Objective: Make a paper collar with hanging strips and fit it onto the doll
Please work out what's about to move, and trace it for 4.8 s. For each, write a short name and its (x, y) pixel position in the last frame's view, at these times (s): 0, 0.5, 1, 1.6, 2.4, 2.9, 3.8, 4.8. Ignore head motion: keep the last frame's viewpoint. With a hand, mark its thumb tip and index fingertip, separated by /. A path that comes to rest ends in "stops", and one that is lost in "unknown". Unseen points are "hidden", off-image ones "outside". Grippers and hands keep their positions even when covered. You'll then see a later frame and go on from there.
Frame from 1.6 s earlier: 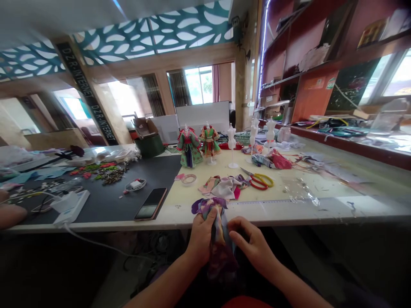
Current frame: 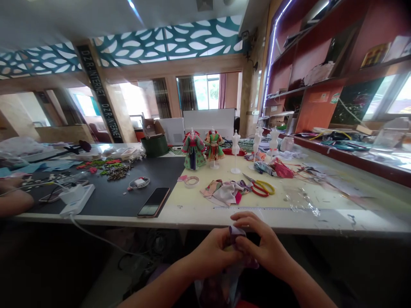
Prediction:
purple and light blue doll robe fabric: (228, 261) (244, 252) (250, 260) (228, 272) (242, 243) (244, 259) (254, 257) (246, 244)
left hand: (248, 255)/(251, 253) (242, 270)/(243, 243) (249, 265)/(248, 241) (237, 256)/(237, 254) (216, 220)/(216, 218) (232, 206)/(227, 197) (250, 241)/(254, 249) (228, 214)/(232, 216)
right hand: (238, 236)/(234, 227) (269, 207)/(269, 213) (276, 202)/(275, 212) (240, 251)/(243, 247) (247, 232)/(244, 224) (251, 226)/(246, 234) (254, 224)/(250, 226) (265, 212)/(258, 206)

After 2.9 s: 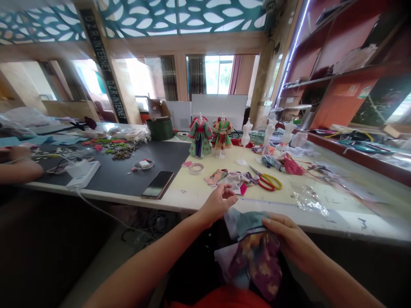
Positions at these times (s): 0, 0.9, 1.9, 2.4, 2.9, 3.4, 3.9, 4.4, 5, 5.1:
purple and light blue doll robe fabric: (250, 250) (260, 249) (252, 235) (275, 224) (281, 225) (258, 239) (251, 248) (249, 245) (242, 235) (240, 232)
left hand: (239, 196)/(235, 187) (257, 233)/(259, 241) (236, 204)/(238, 206) (245, 236)/(246, 219) (237, 209)/(233, 213) (231, 203)/(232, 207) (245, 221)/(238, 214) (246, 217)/(242, 226) (231, 205)/(228, 208) (222, 199)/(220, 201)
right hand: (261, 219)/(254, 226) (264, 217)/(258, 218) (277, 206)/(267, 199) (298, 201)/(295, 197) (304, 199)/(302, 195) (260, 225)/(255, 204) (252, 219)/(249, 229) (253, 216)/(253, 216) (248, 236)/(248, 240) (252, 238)/(249, 240)

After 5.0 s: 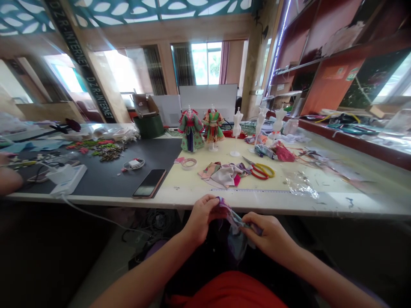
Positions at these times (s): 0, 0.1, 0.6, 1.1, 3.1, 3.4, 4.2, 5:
purple and light blue doll robe fabric: (235, 227) (233, 224) (239, 227) (247, 223) (225, 185) stops
left hand: (222, 198)/(221, 202) (214, 193)/(213, 195) (205, 189)/(208, 190) (210, 191)/(212, 186) (193, 155)/(194, 157) (191, 152)/(190, 153) (210, 175)/(210, 176) (207, 170)/(209, 173)
right hand: (242, 227)/(241, 230) (245, 229)/(243, 231) (256, 224)/(249, 213) (271, 201)/(265, 188) (227, 204)/(226, 211) (228, 205)/(227, 211) (232, 204)/(230, 210) (241, 192)/(235, 191)

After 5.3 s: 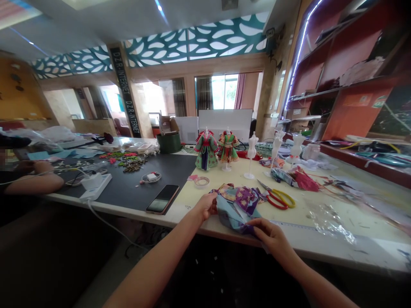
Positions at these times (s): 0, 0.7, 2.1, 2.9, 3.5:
left hand: (221, 191)/(224, 195) (218, 215)/(218, 195) (212, 204)/(212, 193) (211, 192)/(212, 195) (217, 195)/(218, 198)
right hand: (252, 226)/(247, 225) (248, 248)/(242, 239) (252, 225)/(249, 223) (257, 198)/(256, 201) (265, 230)/(257, 234)

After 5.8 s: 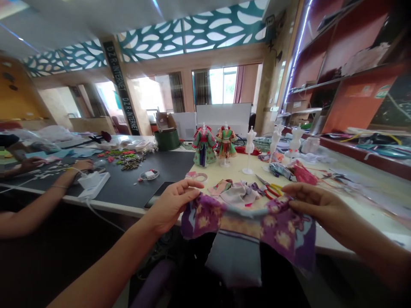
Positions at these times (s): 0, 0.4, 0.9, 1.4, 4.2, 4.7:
purple and light blue doll robe fabric: (243, 229) (240, 212) (235, 222) (223, 202) (195, 155) (193, 187)
left hand: (202, 189)/(201, 187) (200, 189)/(198, 186) (181, 198)/(178, 189) (195, 180)/(194, 177) (164, 132)/(160, 123) (181, 162)/(181, 161)
right hand: (289, 200)/(284, 190) (281, 192)/(277, 184) (271, 188)/(268, 181) (246, 171)/(246, 170) (225, 141)/(225, 135) (208, 164)/(208, 161)

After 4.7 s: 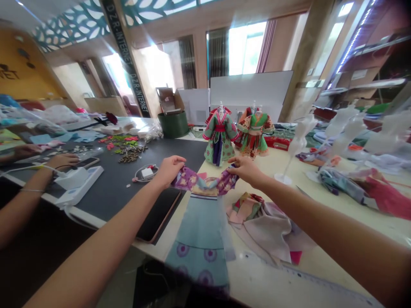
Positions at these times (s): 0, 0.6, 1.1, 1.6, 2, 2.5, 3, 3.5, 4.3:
purple and light blue doll robe fabric: (202, 218) (201, 218) (225, 230) stops
pink and yellow patterned doll garment fabric: (262, 226) (262, 226) (307, 225) (337, 222) (363, 277) (385, 287) (362, 277) (373, 281) (377, 206)
left hand: (186, 164)/(186, 162) (201, 169)/(200, 165) (252, 186)/(250, 193) (244, 171)/(241, 173) (240, 189)/(238, 190) (279, 190)/(270, 183) (244, 186)/(238, 181) (268, 194)/(266, 193) (243, 165)/(252, 160)
right hand: (227, 169)/(227, 164) (266, 196)/(266, 195) (337, 186)/(328, 193) unknown

